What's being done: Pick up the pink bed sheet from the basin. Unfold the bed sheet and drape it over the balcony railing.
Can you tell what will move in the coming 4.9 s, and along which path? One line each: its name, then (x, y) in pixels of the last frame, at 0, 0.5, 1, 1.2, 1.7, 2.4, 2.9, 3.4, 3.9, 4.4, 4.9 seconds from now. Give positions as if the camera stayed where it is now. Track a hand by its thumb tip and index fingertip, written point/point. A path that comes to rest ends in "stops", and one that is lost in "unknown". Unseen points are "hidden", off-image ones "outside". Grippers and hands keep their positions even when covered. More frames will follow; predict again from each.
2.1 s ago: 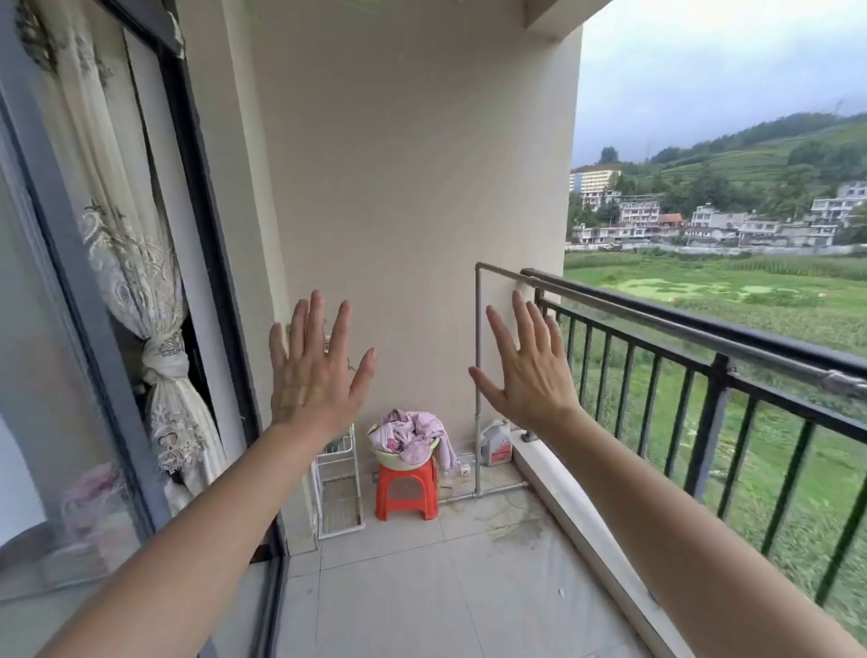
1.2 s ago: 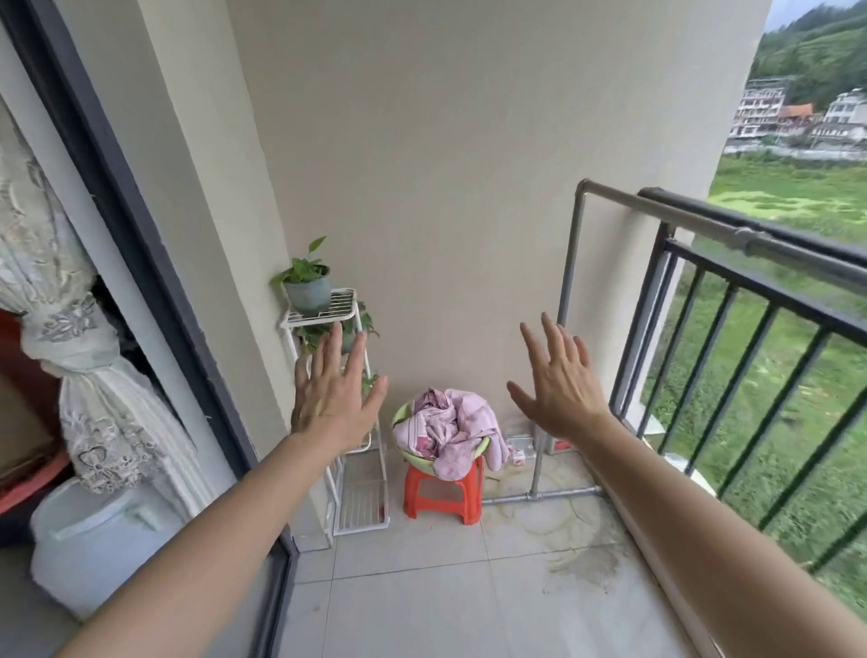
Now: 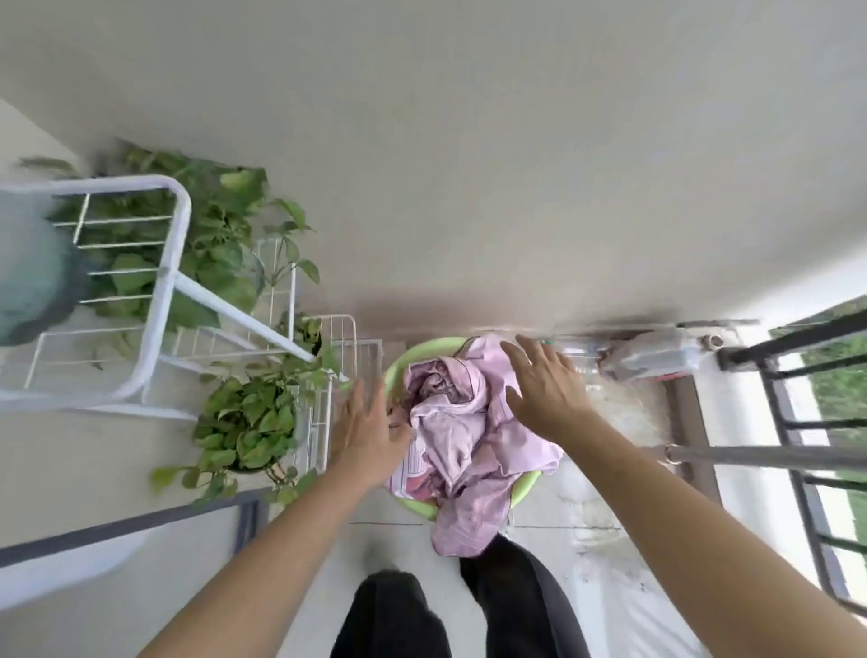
pink patterned bed sheet: (470, 431) (471, 425) (469, 409) (460, 415) (451, 399) (514, 364) outside hidden hidden hidden hidden
left hand: (412, 422)/(381, 372) (416, 459)/(386, 436) (368, 459)/(350, 452) (440, 424)/(391, 364) (414, 360)/(411, 343) (476, 214)/(455, 154) unknown
right hand: (508, 381)/(507, 338) (443, 401)/(477, 368) (532, 337)/(519, 331) (510, 353)/(508, 346) (478, 405)/(468, 383) (690, 319)/(817, 137) unknown

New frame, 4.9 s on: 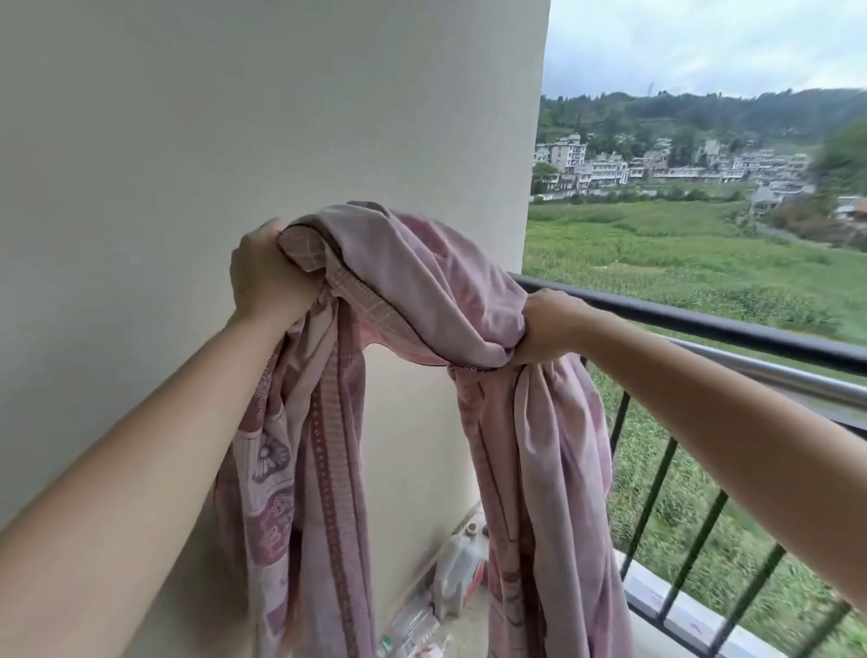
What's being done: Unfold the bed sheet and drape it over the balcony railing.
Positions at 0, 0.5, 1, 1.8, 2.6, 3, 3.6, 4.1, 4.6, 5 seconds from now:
pink patterned bed sheet: (447, 339) (412, 376) (482, 359) (763, 402) outside outside outside outside outside (684, 448)
left hand: (310, 251)/(295, 263) (340, 296)/(328, 307) (452, 300)/(443, 306) (684, 408)/(645, 348) outside outside outside/(832, 382) (741, 351)/(722, 369) (651, 303)/(646, 313) (572, 275)/(572, 280)
right hand: (496, 360)/(506, 336) (463, 238)/(460, 216) (565, 237)/(568, 216) (855, 328)/outside outside outside outside outside (792, 349)/(789, 350) (629, 282)/(618, 284)

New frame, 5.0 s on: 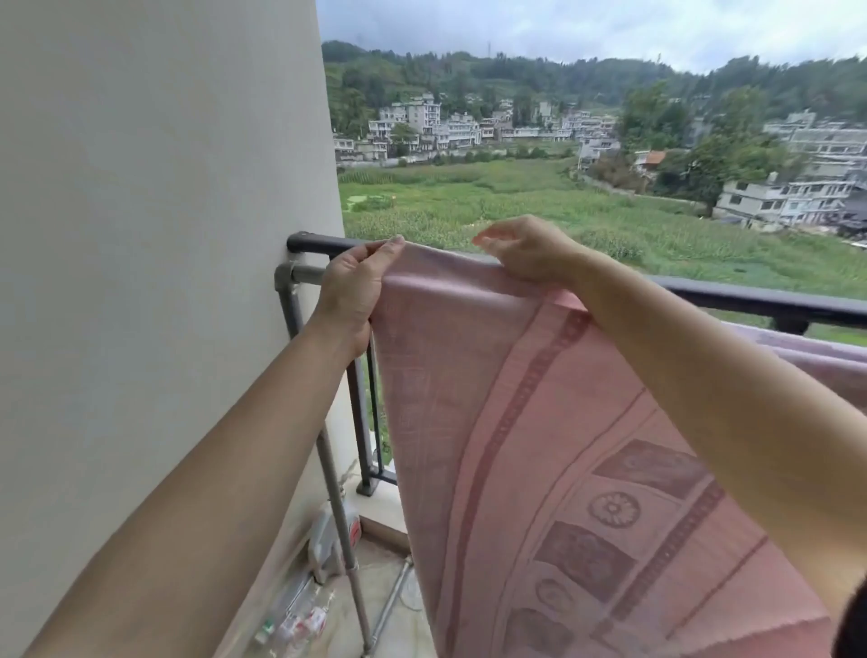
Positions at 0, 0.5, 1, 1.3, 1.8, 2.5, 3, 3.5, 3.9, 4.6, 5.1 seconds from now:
pink patterned bed sheet: (583, 468) (513, 428) (534, 425) (515, 409) (429, 414) (500, 452) (582, 464) (678, 508) (802, 575) outside outside
left hand: (406, 240)/(406, 248) (404, 276)/(405, 285) (392, 286)/(399, 293) (360, 258)/(365, 269) (223, 254)/(232, 262) (277, 250)/(276, 255) (410, 251)/(405, 272) (670, 301)/(640, 273) outside outside outside
right hand: (486, 242)/(473, 247) (441, 274)/(450, 280) (433, 294)/(408, 305) (415, 250)/(400, 251) (282, 233)/(274, 227) (361, 266)/(417, 293) (516, 284)/(568, 299) outside outside outside outside

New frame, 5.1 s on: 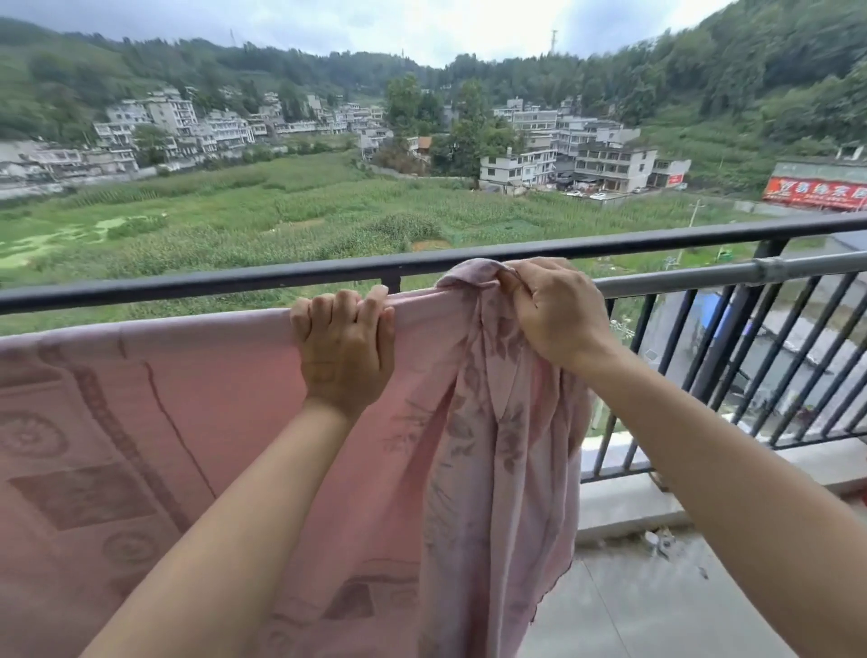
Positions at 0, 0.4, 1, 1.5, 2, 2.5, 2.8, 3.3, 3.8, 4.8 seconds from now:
pink patterned bed sheet: (332, 482) (377, 484) (487, 482) (591, 462) (646, 414) (663, 375) (722, 338) (669, 407) (686, 393) (830, 354)
left hand: (381, 308)/(372, 290) (378, 308)/(370, 306) (570, 297)/(543, 273) (637, 258)/(598, 269) (791, 229)/(775, 234) (767, 253)/(767, 272) (761, 110)/(769, 121) (706, 245)/(693, 238) (816, 255)/(811, 247) outside
right hand: (506, 272)/(504, 279) (680, 252)/(659, 268) (798, 225)/(759, 263) (839, 271)/(820, 305) (863, 223)/(831, 261) (808, 345)/(782, 352) outside (800, 326)/(784, 303) (803, 323)/(787, 336) outside

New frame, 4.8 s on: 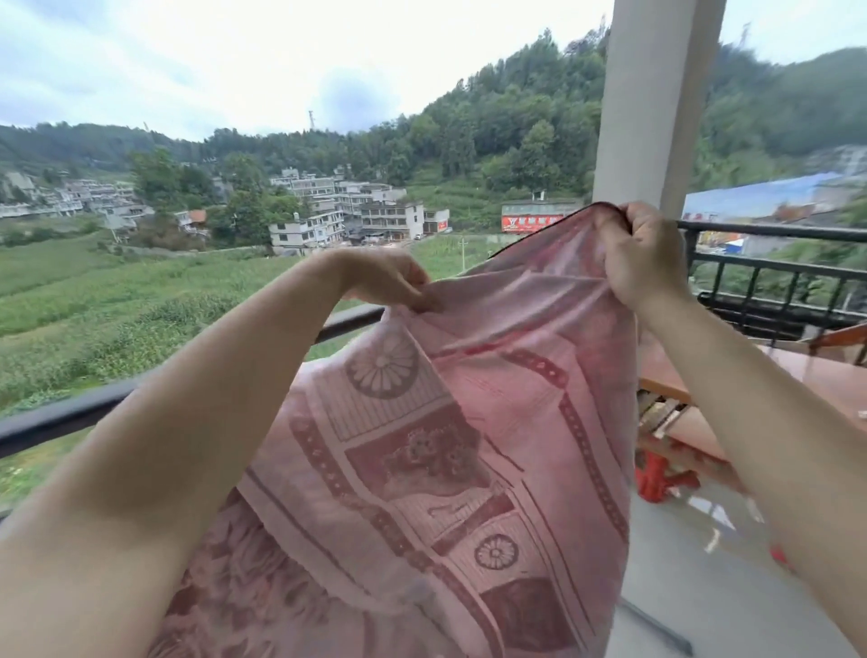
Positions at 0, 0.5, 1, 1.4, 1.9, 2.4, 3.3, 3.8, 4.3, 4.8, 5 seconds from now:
pink patterned bed sheet: (420, 475) (477, 442) (552, 417) (522, 415) (545, 379) (577, 328) (608, 366) (598, 373) (576, 385) (556, 395) (564, 393)
left hand: (440, 308)/(430, 319) (512, 269)/(511, 264) (592, 266)/(581, 266) (556, 265)/(554, 273) (587, 272)/(587, 280) (607, 230)/(607, 240) (643, 227)/(630, 238) (658, 246)/(635, 254) (640, 243)/(630, 262) (647, 294)/(648, 297) (645, 302)/(647, 298)
right hand: (600, 204)/(600, 242) (606, 296)/(617, 330) (648, 311)/(644, 309) (608, 298)/(608, 293) (624, 279)/(618, 286) (658, 241)/(658, 250) (653, 276)/(656, 294) (662, 268)/(660, 278) (628, 276)/(610, 285) (638, 291)/(623, 290) (652, 272)/(627, 283)

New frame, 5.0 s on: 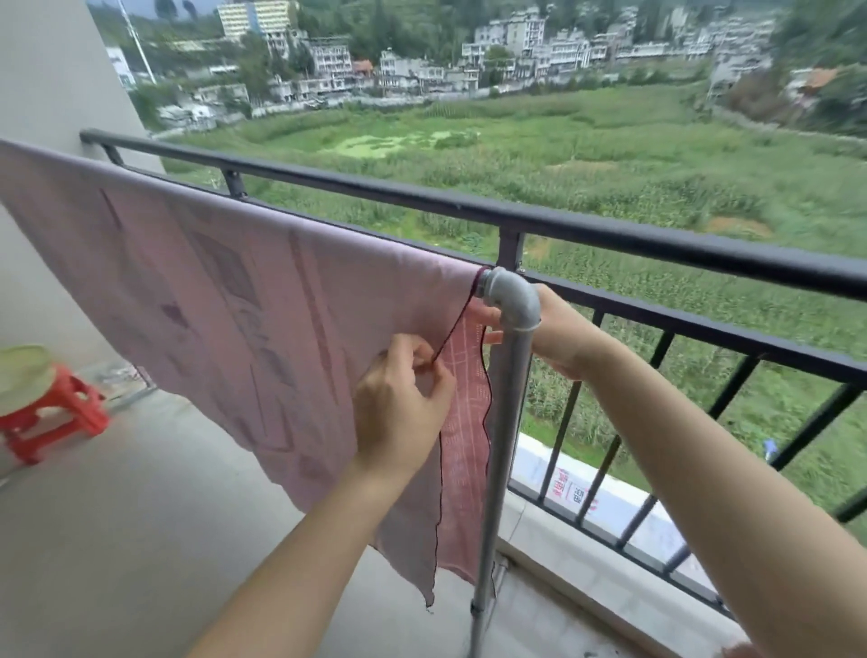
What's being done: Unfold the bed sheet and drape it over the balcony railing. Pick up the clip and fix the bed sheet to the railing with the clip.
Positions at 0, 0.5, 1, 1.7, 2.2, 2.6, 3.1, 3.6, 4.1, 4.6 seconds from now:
pink patterned bed sheet: (264, 326) (235, 344) (257, 353) (275, 353) (281, 348) (285, 351) (274, 351) stops
left hand: (435, 366)/(427, 358) (402, 274)/(397, 273) (462, 375)/(444, 368) (498, 276)/(483, 280) (505, 179)/(491, 196) (519, 335)/(509, 338) (454, 267)/(444, 228) (465, 304)/(459, 255) outside outside
right hand: (460, 320)/(458, 315) (536, 239)/(527, 241) (511, 332)/(500, 311) (527, 314)/(507, 291) (507, 242)/(497, 251) (561, 285)/(557, 286) (580, 263)/(550, 247) (553, 347)/(551, 320) outside outside

